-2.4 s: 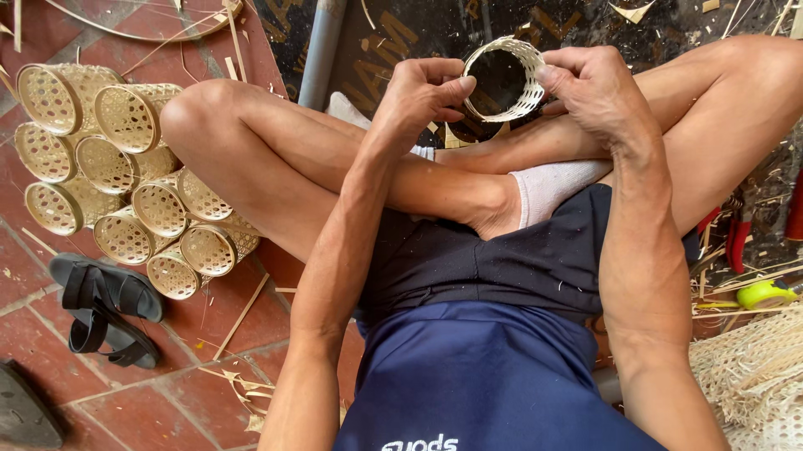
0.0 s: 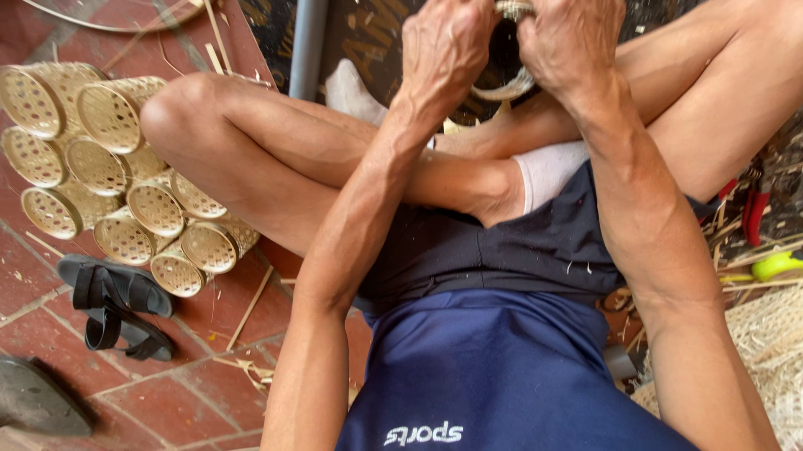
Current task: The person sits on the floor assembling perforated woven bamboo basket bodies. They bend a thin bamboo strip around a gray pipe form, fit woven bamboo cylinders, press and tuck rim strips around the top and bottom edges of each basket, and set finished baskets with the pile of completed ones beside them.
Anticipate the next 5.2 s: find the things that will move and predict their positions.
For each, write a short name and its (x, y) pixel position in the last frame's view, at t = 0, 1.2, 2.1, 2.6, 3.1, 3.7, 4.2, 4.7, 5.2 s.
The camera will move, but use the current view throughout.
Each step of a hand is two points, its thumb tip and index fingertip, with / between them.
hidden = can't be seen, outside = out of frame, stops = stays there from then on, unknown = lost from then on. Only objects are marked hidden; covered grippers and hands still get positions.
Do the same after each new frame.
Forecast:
woven bamboo basket cylinder: (504, 53) (509, 39) (509, 39) (509, 39) (509, 39) (509, 39) (509, 39) (509, 39) (522, 50)
thin bamboo rim strip: hidden outside (587, 132) (702, 53) (770, 76) (776, 35) (726, 88) (661, 173) (737, 113)
red-handled pruning shears: (750, 198) (750, 198) (750, 198) (750, 198) outside (726, 276) (799, 152) (785, 167) (765, 189)
left hand: (493, 9)/(482, 12) (393, 14)/outside (437, 103)/(458, 107) (574, 182)/(585, 176) (674, 177)/(687, 156) (698, 203)/(727, 181) (639, 216)/(652, 199) (503, 183)/(517, 181) (547, 23)/(573, 15)
right hand: (539, 16)/(533, 12) outside (666, 32)/(640, 42) (729, 198)/(799, 191) (772, 222)/outside (714, 261)/(785, 220) (762, 181)/outside (746, 183)/(718, 161) (781, 239)/(749, 218)

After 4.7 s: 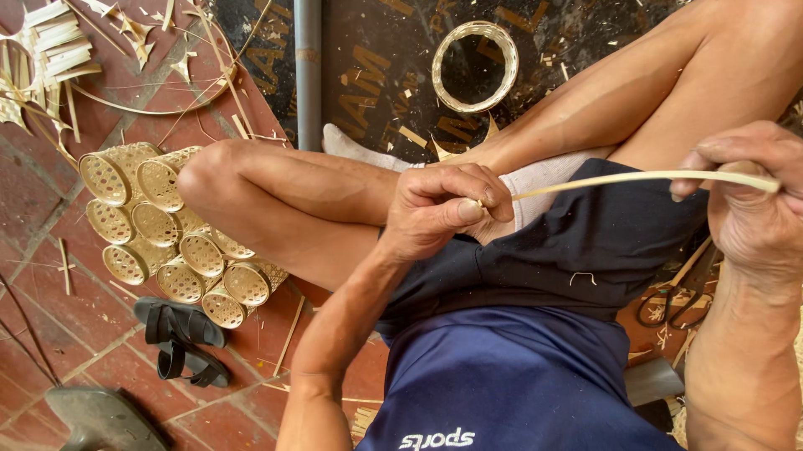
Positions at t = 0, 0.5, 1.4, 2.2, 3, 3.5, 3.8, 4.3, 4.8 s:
woven bamboo basket cylinder: (474, 66) (488, 77) (452, 87) (424, 108) (447, 100) (454, 95) (457, 96) (450, 100) (446, 92)
thin bamboo rim strip: (634, 177) (731, 101) (668, 50) (533, 109) hidden hidden hidden hidden hidden
red-handled pruning shears: (800, 150) (756, 180) (756, 180) (756, 180) (756, 180) hidden hidden hidden hidden
left hand: (472, 205)/(486, 201) (506, 49)/(529, 37) (427, 61)/(417, 66) (415, 140)/(424, 129) (433, 145)/(445, 135) (439, 132)/(435, 130) (428, 125)/(432, 130) (420, 138)/(428, 142) (436, 151)/(443, 128)
right hand: (737, 176)/(709, 154) (802, 229)/(769, 208) (706, 86)/(698, 86) (610, 80)/(619, 71) (460, 164)/(467, 159) (461, 158)/(466, 155) (463, 157)/(468, 153) (468, 152)/(468, 149) (459, 142)/(462, 134)

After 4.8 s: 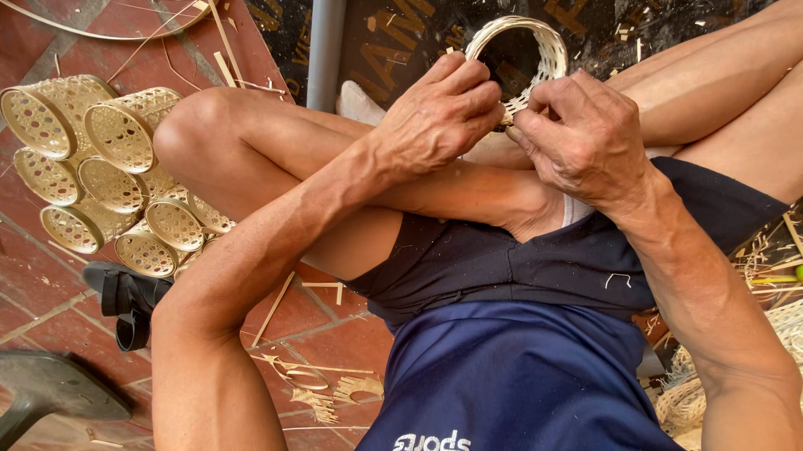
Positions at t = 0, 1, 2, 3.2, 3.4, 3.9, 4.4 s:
woven bamboo basket cylinder: (516, 68) (510, 97) (510, 51) (512, 34) (511, 40) (511, 57) (519, 36)
left hand: (481, 133)/(493, 107) (477, 137)/(491, 116) (488, 135)/(480, 127) (478, 157)/(481, 137) (476, 160)/(477, 141) (467, 173)/(461, 158) (483, 142)/(485, 121)
right hand: (514, 128)/(522, 120) (519, 148)/(523, 137) (521, 99)/(530, 108) (541, 134)/(526, 107) (539, 141)/(531, 115) (530, 145)/(535, 132) (545, 146)/(547, 137)

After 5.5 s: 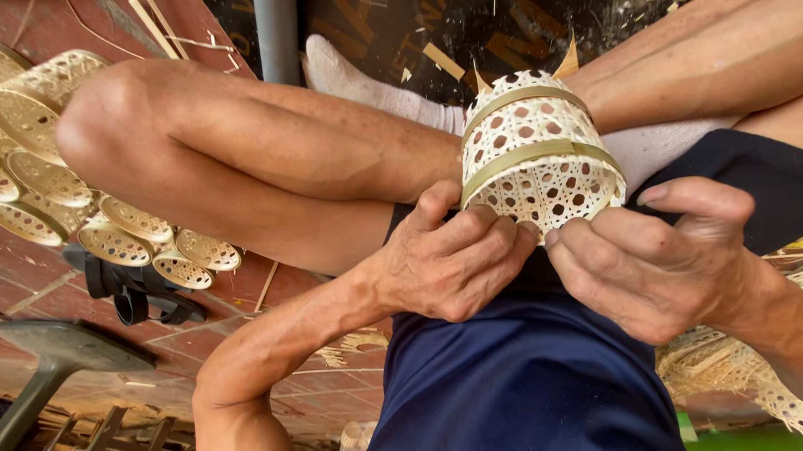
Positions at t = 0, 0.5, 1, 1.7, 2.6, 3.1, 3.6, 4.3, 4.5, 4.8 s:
woven bamboo basket cylinder: (540, 157) (538, 171) (543, 184) (553, 189) (550, 190) (547, 181) outside outside (570, 63) (571, 178)
left hand: (501, 261)/(526, 228) (493, 262)/(511, 245) (502, 267)/(516, 249) (512, 273)/(521, 260) (502, 280)/(526, 247) (504, 265)/(518, 236) (522, 99)/(541, 71) (521, 84)/(532, 59) (534, 153)/(550, 122) (555, 210)/(567, 184)
right hand: (578, 262)/(562, 245) (579, 260)/(561, 242) (574, 269)/(561, 249) (584, 269)/(575, 244) (584, 278)/(570, 246) (588, 272)/(566, 242) (608, 78)/(590, 65) (601, 53)/(584, 41) (580, 141)/(588, 122) (605, 202)/(615, 176)

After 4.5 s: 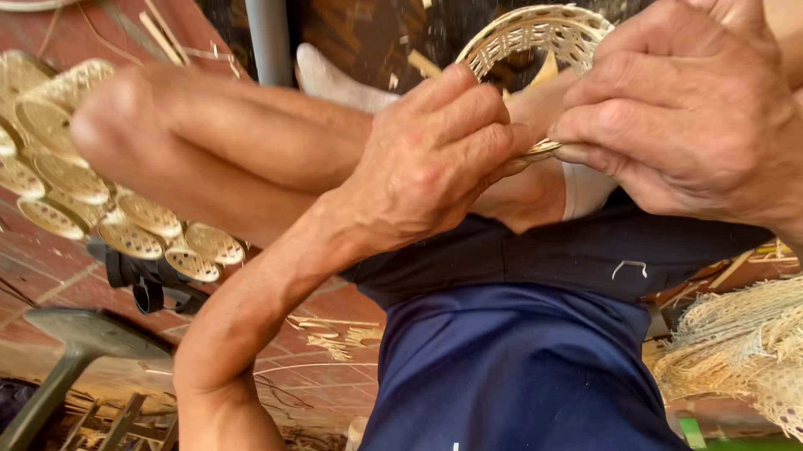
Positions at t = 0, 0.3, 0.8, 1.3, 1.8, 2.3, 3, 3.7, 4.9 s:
woven bamboo basket cylinder: (537, 78) (538, 188) (534, 274) (540, 274) (528, 297) (531, 301) (520, 22) outside outside
left hand: (505, 163)/(518, 135) (522, 218)/(530, 195) (515, 315)/(529, 295) (483, 363)/(495, 347) (492, 306)/(516, 278) (501, 368)/(524, 346) outside outside outside
right hand: (551, 152)/(556, 134) (572, 211)/(580, 187) (559, 306)/(559, 284) (542, 335)/(549, 330) (589, 310)/(568, 283) (620, 336)/(598, 304) outside outside outside

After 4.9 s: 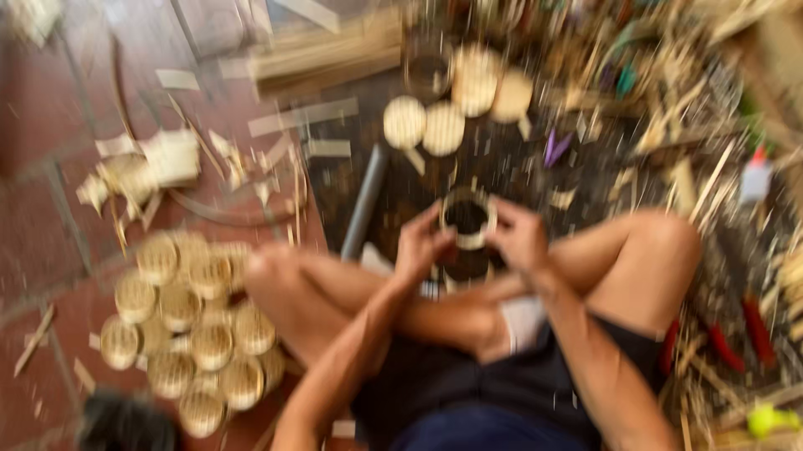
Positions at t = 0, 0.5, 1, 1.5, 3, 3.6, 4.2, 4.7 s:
woven bamboo basket cylinder: (467, 223) (469, 211) (476, 235) (478, 237) (472, 248) (476, 256) (472, 219) (474, 225)
left hand: (453, 232)/(443, 202) (451, 207)/(448, 193) (460, 226)/(452, 211) (452, 225)/(453, 216) (451, 234)/(455, 221) (449, 235)/(458, 225) (446, 215)/(449, 193) (466, 203)/(455, 209)
right hand: (484, 229)/(490, 196) (491, 200)/(488, 193) (477, 214)/(487, 212) (465, 214)/(478, 209) (465, 221)/(480, 217) (476, 224)/(480, 227) (467, 193)/(471, 183) (479, 203)/(485, 199)

